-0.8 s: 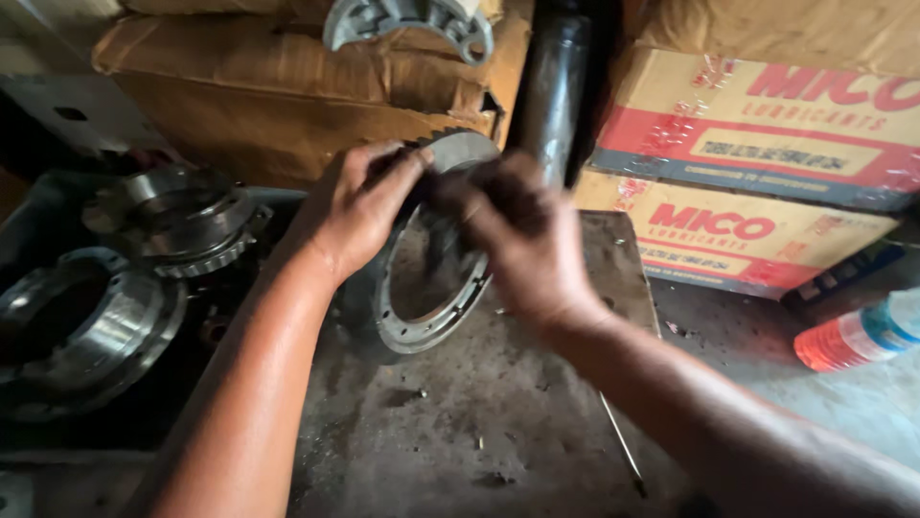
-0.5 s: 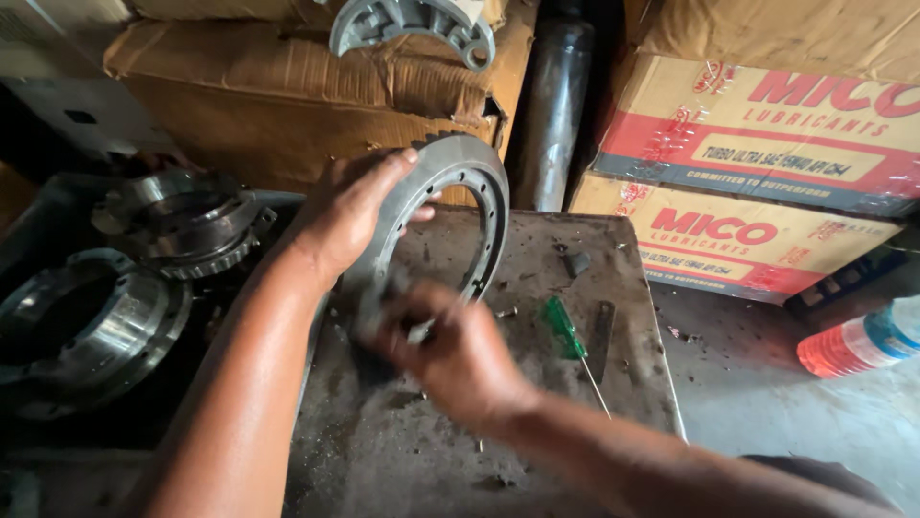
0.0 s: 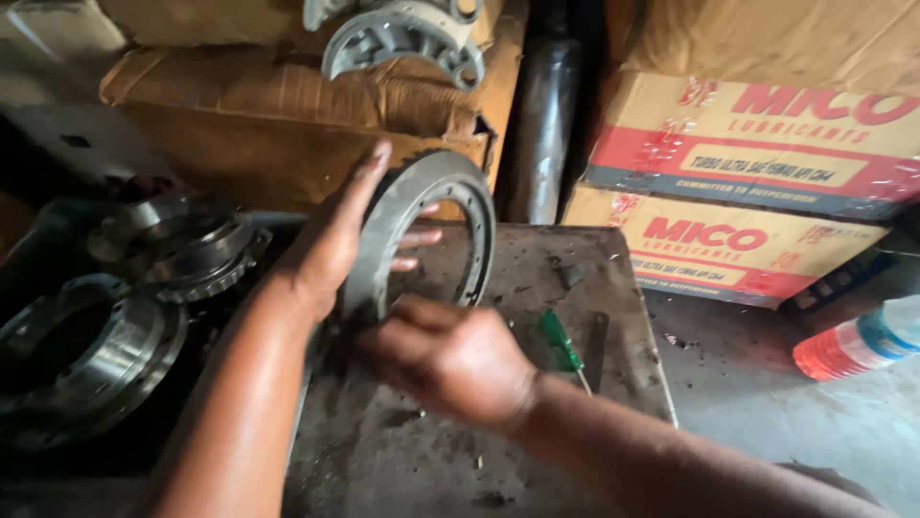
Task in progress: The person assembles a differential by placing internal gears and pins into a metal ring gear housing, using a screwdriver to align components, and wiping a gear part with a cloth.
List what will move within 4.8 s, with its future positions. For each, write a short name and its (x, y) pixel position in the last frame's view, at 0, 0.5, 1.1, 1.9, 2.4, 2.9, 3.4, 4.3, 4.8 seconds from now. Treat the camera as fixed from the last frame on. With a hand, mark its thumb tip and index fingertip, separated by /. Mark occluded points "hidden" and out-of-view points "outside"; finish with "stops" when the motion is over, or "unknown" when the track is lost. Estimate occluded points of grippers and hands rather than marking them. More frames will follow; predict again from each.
large steel ring gear: (421, 256) (420, 255) (422, 287) (444, 278) (431, 273) (427, 275) (430, 272) (439, 271) (437, 268)
dark wiping cloth: (362, 350) (343, 340) (429, 208) (517, 186) (511, 203) (516, 230) (503, 243) (527, 195) (503, 176)
left hand: (374, 154)/(428, 176) (363, 153)/(425, 182) (421, 202)/(432, 210) (464, 219)/(443, 222) (437, 206)/(420, 217) (434, 208)/(423, 219) (434, 212)/(424, 222) (458, 206)/(421, 218) (458, 202)/(413, 189)
right hand: (385, 354)/(370, 325) (371, 349)/(364, 325) (445, 220)/(452, 187) (529, 194)/(528, 169) (510, 195)/(513, 176) (522, 211)/(519, 208) (478, 255)/(498, 228) (525, 203)/(503, 181) (504, 174)/(503, 149)

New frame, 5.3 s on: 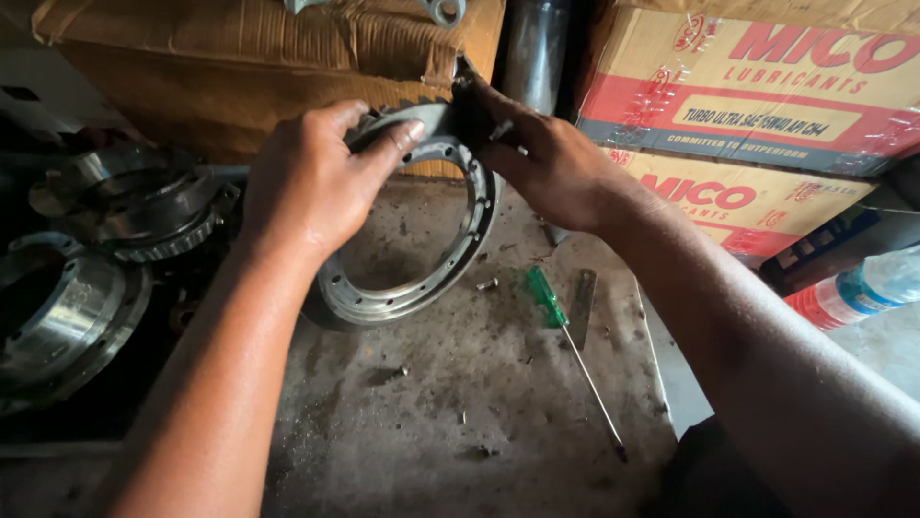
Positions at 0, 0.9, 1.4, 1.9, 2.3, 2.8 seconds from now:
dark wiping cloth: (471, 109) (462, 119) (421, 142) (432, 137) (501, 118) (483, 104)
left hand: (421, 126)/(372, 121) (419, 140)/(388, 126) (400, 132)/(372, 131) (412, 126)/(376, 115) (425, 137)/(392, 123) (430, 137)/(399, 125)
right hand: (485, 149)/(474, 76) (481, 131)/(475, 103) (445, 162)/(444, 123) (470, 152)/(464, 115) (512, 137)/(509, 103) (503, 114)/(489, 86)

